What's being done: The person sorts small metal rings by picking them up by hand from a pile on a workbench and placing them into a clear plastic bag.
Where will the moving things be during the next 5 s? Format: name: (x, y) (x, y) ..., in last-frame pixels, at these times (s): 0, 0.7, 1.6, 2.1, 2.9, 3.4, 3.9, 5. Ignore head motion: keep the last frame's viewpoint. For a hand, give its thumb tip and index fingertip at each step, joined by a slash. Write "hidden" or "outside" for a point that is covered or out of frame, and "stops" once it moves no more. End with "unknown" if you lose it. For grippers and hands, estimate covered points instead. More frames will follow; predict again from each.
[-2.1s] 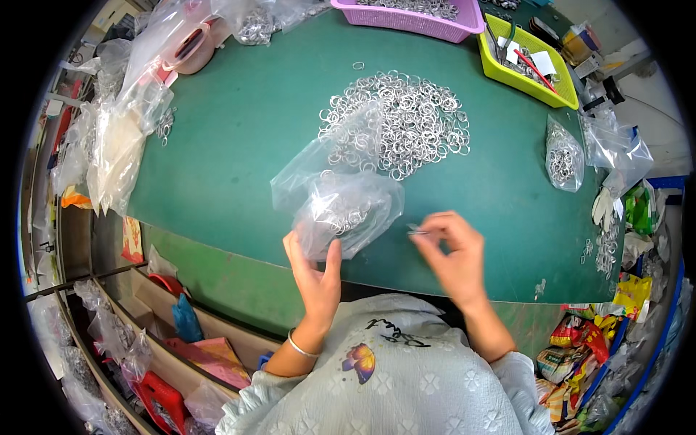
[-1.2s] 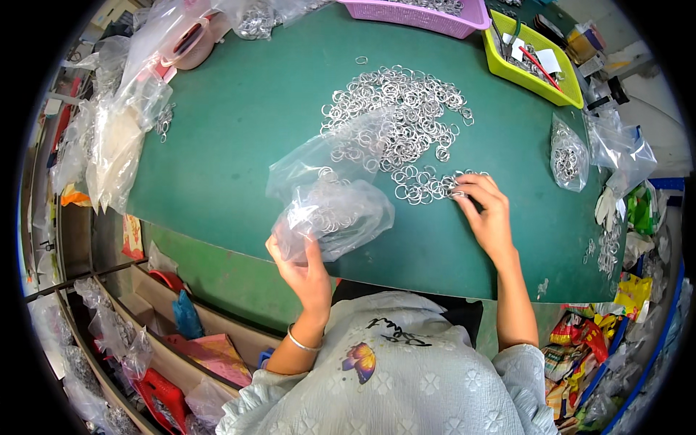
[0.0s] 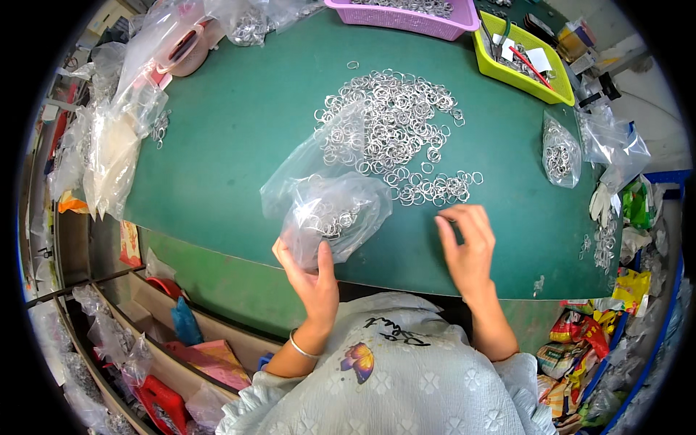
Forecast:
silver metal ring: (477, 177) (477, 177) (477, 177) (477, 177) (480, 183) (480, 185) (381, 236) hidden
left hand: (324, 244)/(292, 225) (326, 242)/(296, 223) (326, 242)/(300, 223) stops
right hand: (440, 219)/(445, 215) (471, 204)/(474, 202) (441, 213)/(445, 197) (471, 214)/(476, 210) (483, 187)/(484, 179) (477, 189)/(479, 185) (380, 240)/(380, 231) (478, 191)/(481, 183)

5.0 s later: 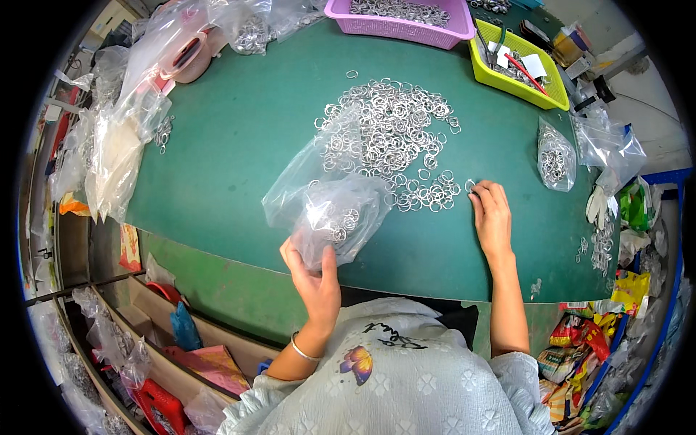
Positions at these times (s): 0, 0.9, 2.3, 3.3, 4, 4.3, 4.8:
right hand: (473, 196)/(475, 188) (456, 187)/(453, 179) (447, 184)/(445, 175) (439, 167)/(444, 157) (450, 173)/(447, 174) (450, 180)/(447, 181) (441, 193)/(440, 191)

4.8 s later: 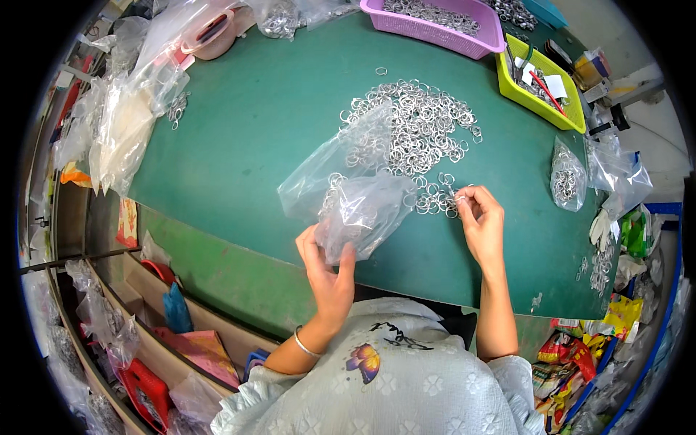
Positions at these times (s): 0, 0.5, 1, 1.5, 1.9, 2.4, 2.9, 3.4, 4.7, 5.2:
clear plastic bag of rings: (362, 214) (361, 214) (360, 214) (350, 221) (348, 222) (350, 221) (349, 222) (353, 220) stops
linked silver metal rings: (462, 199) (430, 224) hidden hidden hidden hidden hidden hidden hidden hidden
left hand: (349, 248)/(327, 221) (348, 249)/(326, 222) (343, 247)/(324, 224) (318, 247)/(300, 231) (318, 248)/(300, 231) (326, 249)/(312, 232) (322, 247)/(306, 230) (328, 246)/(316, 228) stops
right hand: (458, 199)/(457, 197) (432, 224)/(431, 221) (443, 204)/(445, 192) (434, 194)/(435, 188) (451, 180)/(454, 176) (470, 172)/(472, 170) (452, 198)/(455, 193) (456, 181)/(457, 177) (478, 209)/(482, 201) (480, 208)/(482, 202)

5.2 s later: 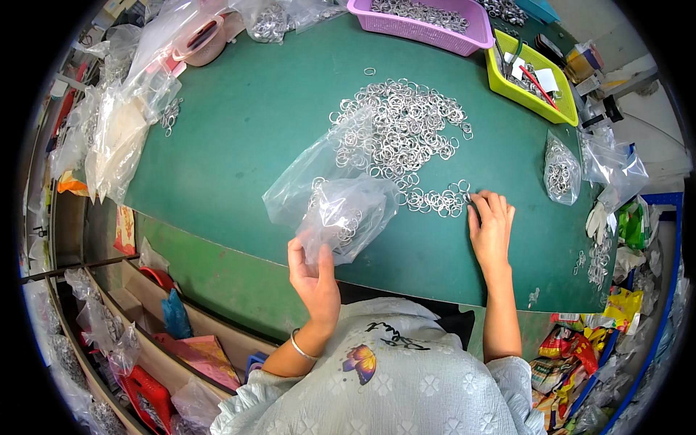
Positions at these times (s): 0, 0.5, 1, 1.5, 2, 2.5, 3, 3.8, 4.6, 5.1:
silver metal ring: (469, 199) (473, 195) (429, 224) hidden hidden hidden hidden hidden hidden hidden
silver metal ring: hidden hidden hidden hidden hidden hidden hidden (458, 207) (472, 215) hidden
right hand: (473, 205)/(475, 200) (476, 205)/(480, 203) (428, 236)/(431, 230) (475, 191)/(471, 178) (448, 183)/(447, 166) (390, 231)/(389, 224) (441, 183)/(450, 180) (458, 212)/(461, 197) (477, 208)/(465, 204) (404, 242)/(399, 212)

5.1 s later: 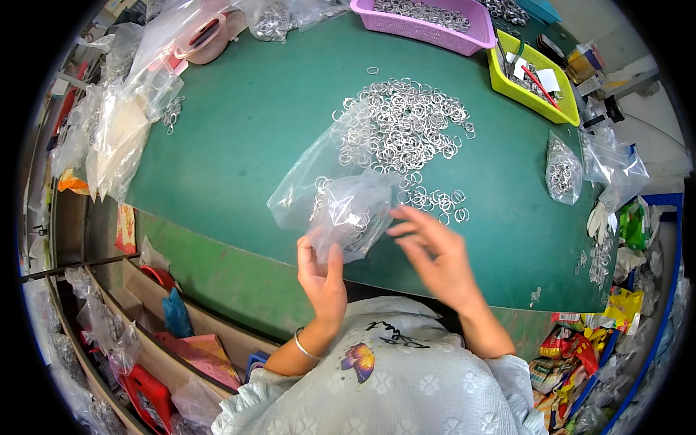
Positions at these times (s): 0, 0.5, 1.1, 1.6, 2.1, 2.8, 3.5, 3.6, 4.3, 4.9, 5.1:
right hand: (406, 240)/(402, 210) (466, 218)/(469, 207) (394, 246)/(393, 237) (450, 224)/(455, 219) (370, 246)/(366, 237) (446, 225)/(448, 219) (448, 217)/(454, 210) (464, 212)/(466, 210) (452, 217)/(455, 206) (407, 227)/(408, 220) (439, 206)/(439, 201)

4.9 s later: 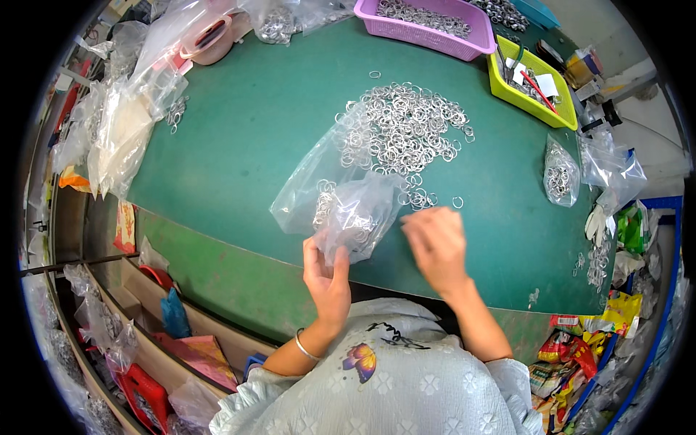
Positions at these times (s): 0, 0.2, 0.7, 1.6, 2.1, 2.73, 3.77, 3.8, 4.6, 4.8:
clear plastic bag of rings: (358, 216) (359, 217) (358, 217) (356, 218) (357, 217) (357, 216) (351, 218) (349, 218) (343, 217) (344, 217)
linked silver metal rings: hidden hidden (437, 207) (457, 205) hidden hidden hidden hidden hidden hidden
silver metal ring: hidden hidden hidden hidden hidden hidden hidden hidden (426, 196) (441, 192)
left hand: (343, 250)/(331, 229) (345, 249)/(334, 229) (344, 250)/(332, 230) (344, 250)/(332, 230) (340, 247)/(329, 228) (344, 248)/(331, 229) (330, 243)/(322, 227) (328, 243)/(320, 228) (314, 243)/(306, 229) (316, 241)/(309, 227)
right hand: (408, 228)/(409, 220) (440, 209)/(440, 204) (443, 214)/(446, 207) (458, 206)/(453, 208) (428, 224)/(435, 208) (452, 218)/(457, 211) (440, 197)/(440, 189) (440, 197)/(440, 190) (427, 196)/(431, 191) (440, 192)/(442, 189)

